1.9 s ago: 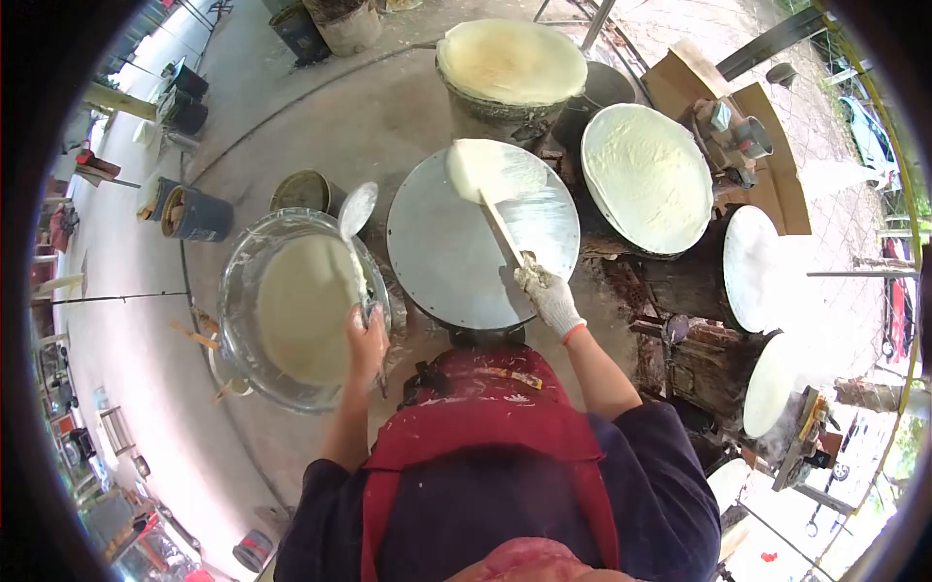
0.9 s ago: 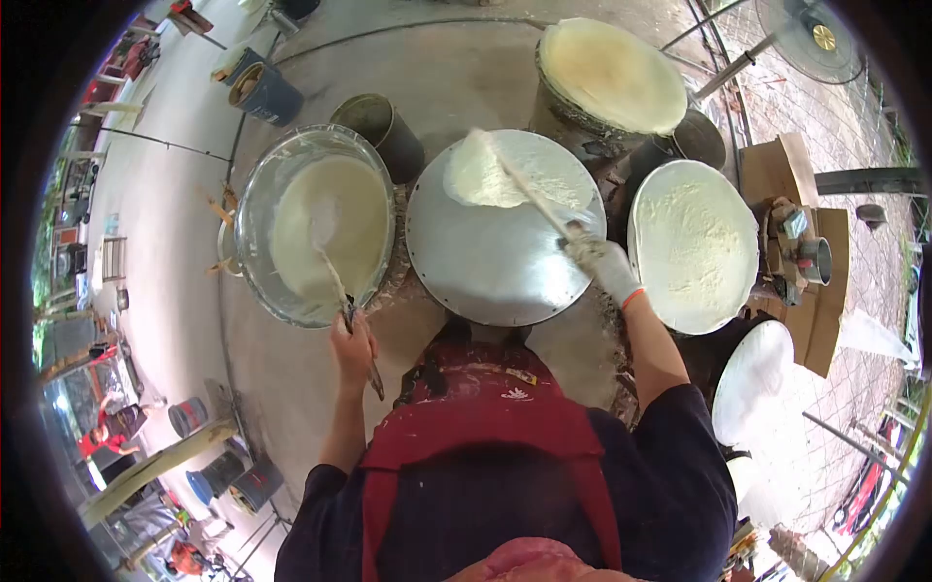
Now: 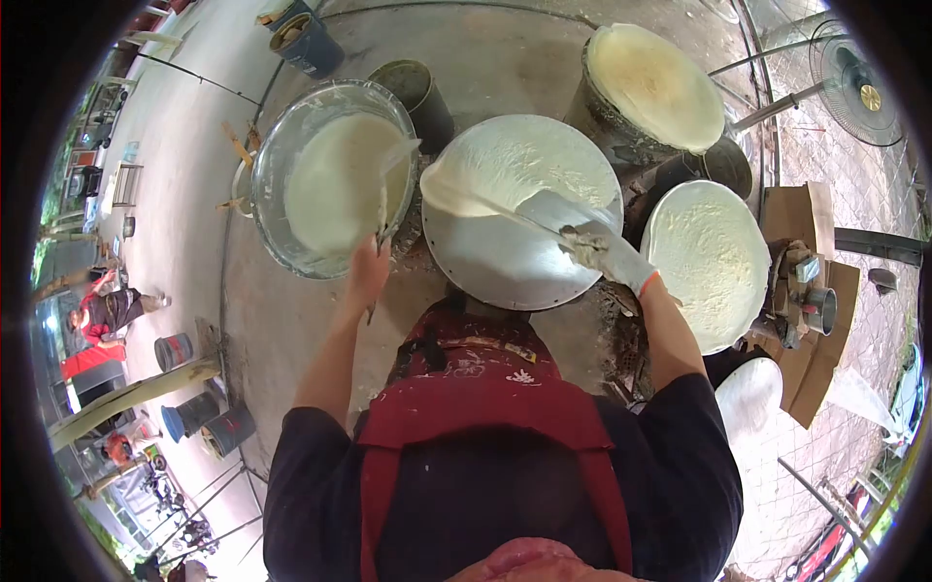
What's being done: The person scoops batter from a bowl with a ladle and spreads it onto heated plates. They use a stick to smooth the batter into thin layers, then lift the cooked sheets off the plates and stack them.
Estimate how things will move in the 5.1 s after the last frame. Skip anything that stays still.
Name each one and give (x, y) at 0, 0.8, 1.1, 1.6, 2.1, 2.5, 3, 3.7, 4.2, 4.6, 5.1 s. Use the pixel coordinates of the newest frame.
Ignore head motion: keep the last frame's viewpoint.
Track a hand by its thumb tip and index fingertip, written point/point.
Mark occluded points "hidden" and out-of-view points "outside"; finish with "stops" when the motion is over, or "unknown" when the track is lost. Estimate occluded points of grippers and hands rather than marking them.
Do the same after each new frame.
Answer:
metal ladle: (383, 218) (414, 297) (287, 250) (294, 290) (339, 318) (356, 319) (389, 316) (512, 202) (473, 255) (557, 301) (757, 477)
flat wooden spreading stick: (533, 226) (522, 307) (434, 263) (502, 299) (576, 285) (597, 243) (587, 321) (563, 310) (515, 305) (531, 365) (686, 505)
left hand: (386, 241)/(380, 241) (385, 320)/(379, 319) (296, 282)/(297, 289) (305, 312)/(306, 320) (354, 340)/(354, 350) (369, 347)/(368, 356) (400, 345)/(399, 352) (512, 215)/(502, 223) (484, 254)/(486, 262) (541, 299)/(544, 322) (753, 478)/(741, 481)
right hand: (584, 246)/(572, 236) (513, 335)/(505, 328) (427, 278)/(427, 282) (490, 322)/(500, 331) (570, 319)/(575, 325) (605, 280)/(624, 269) (579, 330)/(584, 316) (566, 347)/(573, 331) (500, 332)/(511, 321) (538, 384)/(545, 370) (669, 514)/(677, 508)

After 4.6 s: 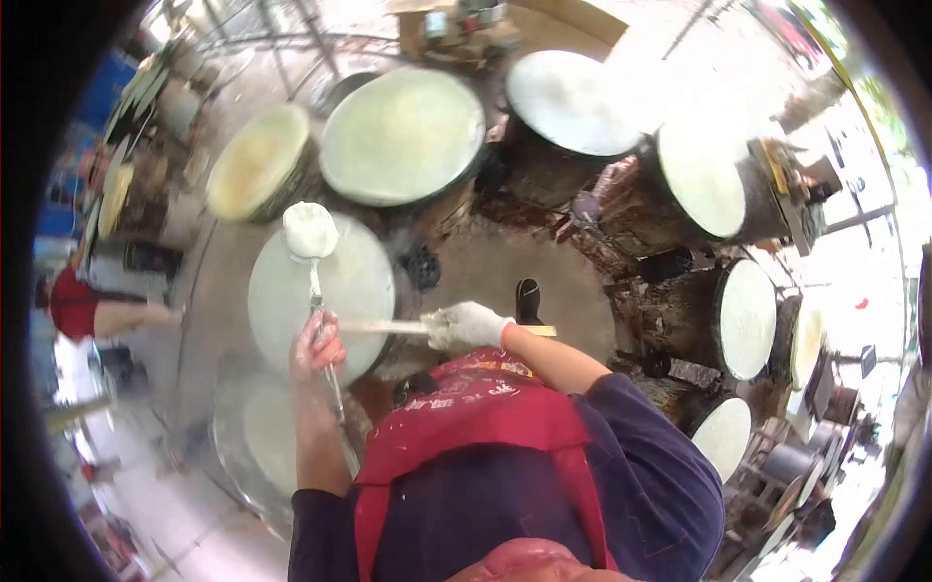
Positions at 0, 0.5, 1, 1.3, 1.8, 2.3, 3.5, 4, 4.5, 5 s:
metal ladle: (317, 303) (608, 73) (576, 52) (528, 41) (510, 70) (523, 95) (531, 115) (545, 105) (478, 142) (540, 134)
flat wooden spreading stick: (422, 327) (662, 161) (631, 126) (645, 115) (610, 96) (603, 98) (601, 107) (591, 116) (590, 141) (602, 154)
left hand: (315, 316)/(332, 316) (607, 78)/(612, 92) (587, 69)/(578, 72) (536, 57)/(535, 63) (523, 86)/(524, 93) (539, 111)/(541, 117) (536, 135)/(528, 134) (549, 133)/(542, 133) (493, 166)/(490, 171) (558, 160)/(560, 167)
right hand: (440, 323)/(435, 313) (667, 182)/(665, 172) (629, 134)/(625, 136) (637, 123)/(635, 125) (623, 113)/(618, 114) (627, 108)/(619, 108) (632, 114)/(621, 115) (592, 129)/(588, 135) (587, 150)/(585, 160) (621, 168)/(623, 178)

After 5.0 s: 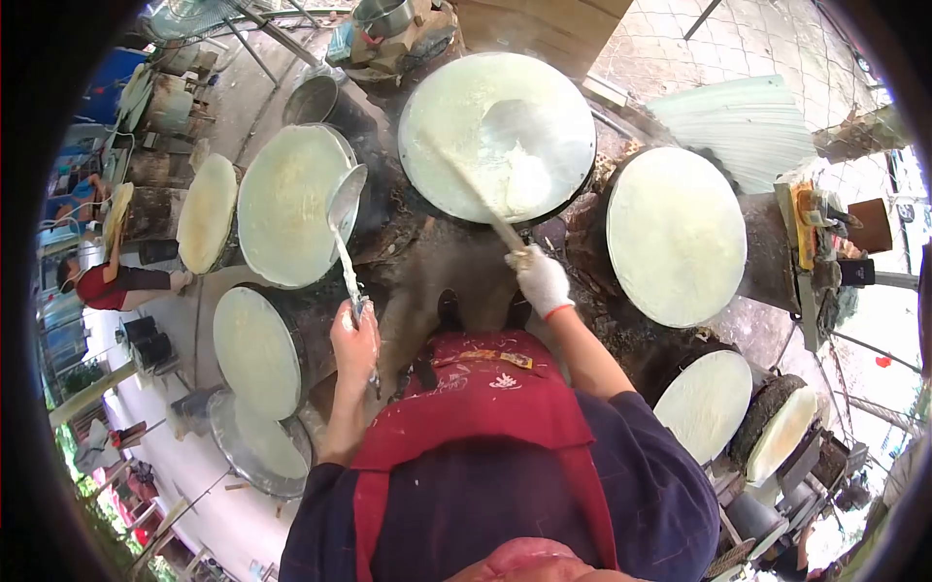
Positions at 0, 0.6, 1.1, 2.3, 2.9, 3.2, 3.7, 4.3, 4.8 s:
metal ladle: (348, 271) (373, 260) (355, 274) (441, 145) (462, 212) (383, 204) (234, 343) (219, 387) (278, 238)
flat wooden spreading stick: (501, 226) (575, 159) (583, 169) (553, 211) (504, 259) (553, 205) (394, 205) (257, 157) (612, 259)
thin round cooked sheet: (294, 205) (294, 205) (294, 205) (294, 205) (294, 205) (294, 205) (294, 205) (251, 207) (501, 289)
left hand: (368, 303)/(370, 311) (391, 290)/(395, 301) (379, 303)/(380, 312) (449, 161)/(448, 171) (467, 198)/(470, 211) (368, 239)/(387, 242) (240, 367)/(249, 359) (219, 404)/(222, 390) (264, 270)/(283, 258)
right hand: (521, 248)/(531, 255) (583, 183)/(599, 173) (576, 201)/(582, 181) (576, 239)/(570, 229) (510, 262)/(505, 268) (550, 243)/(553, 231) (403, 226)/(407, 222) (266, 182)/(270, 164) (569, 318)/(610, 292)

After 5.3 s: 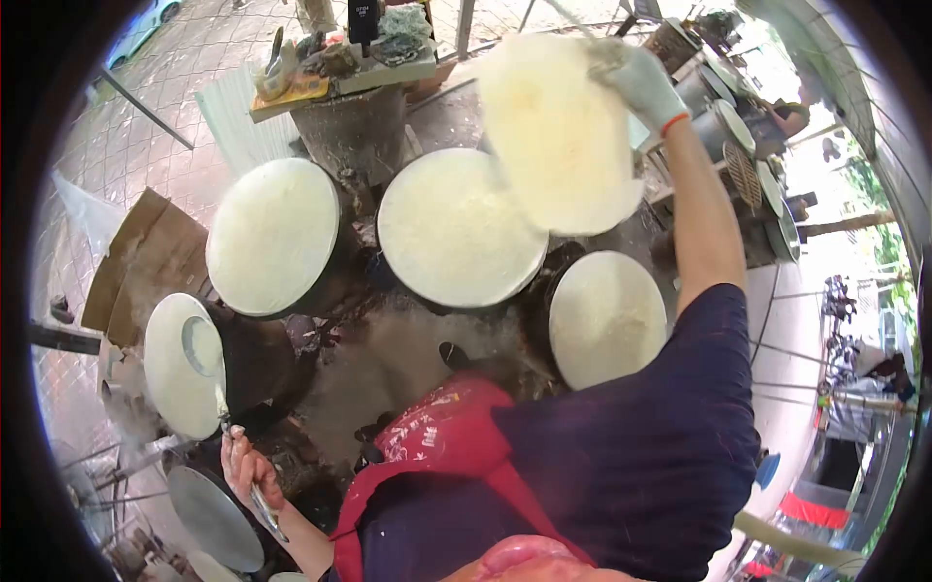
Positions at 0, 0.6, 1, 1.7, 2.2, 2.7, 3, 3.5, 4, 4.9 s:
metal ladle: (226, 422) (288, 427) (304, 514) outside outside outside outside outside (227, 433) (122, 429)
flat wooden spreading stick: (590, 52) (535, 115) (559, 136) (401, 577) outside outside outside (415, 553) (404, 344) (225, 328)
thin round cooked sheet: (558, 134) (555, 98) stops
left hand: (218, 446)/(229, 432) (286, 458)/(302, 435) (322, 537)/(328, 524) outside outside outside outside outside (224, 459)/(234, 454) (123, 436)/(129, 429)
right hand: (589, 68)/(587, 51) (561, 122)/(555, 110) (540, 137)/(545, 130) (426, 573)/(404, 570) outside outside outside (443, 556)/(425, 542) (426, 373)/(423, 348) (248, 350)/(245, 332)

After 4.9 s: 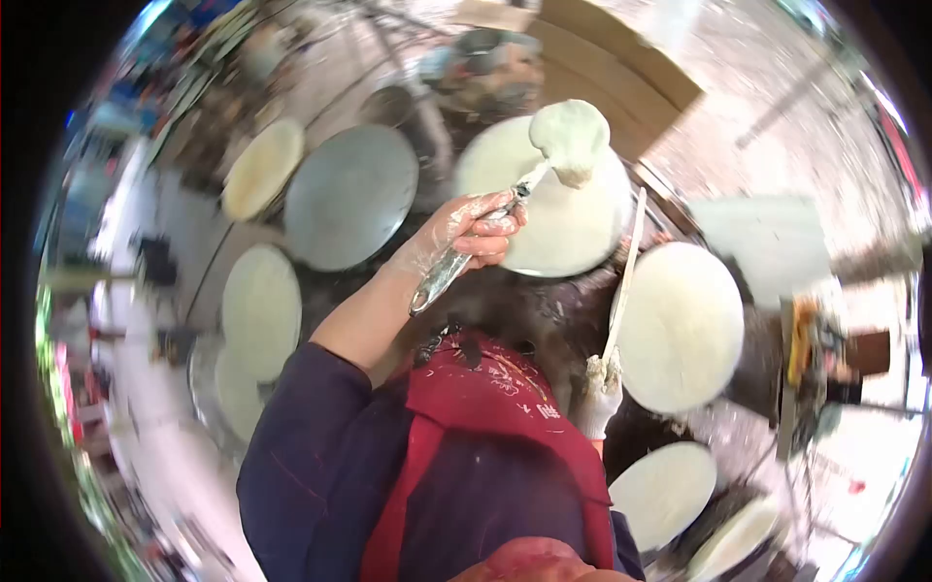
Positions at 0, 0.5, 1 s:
metal ladle: (517, 194) (339, 162) (263, 191)
flat wooden spreading stick: (616, 323) (442, 192) (389, 189)
left hand: (504, 191)/(522, 219) (348, 165)/(347, 180) (272, 207)/(267, 209)
right hand: (594, 364)/(610, 350) (446, 223)/(459, 207) (384, 205)/(397, 201)

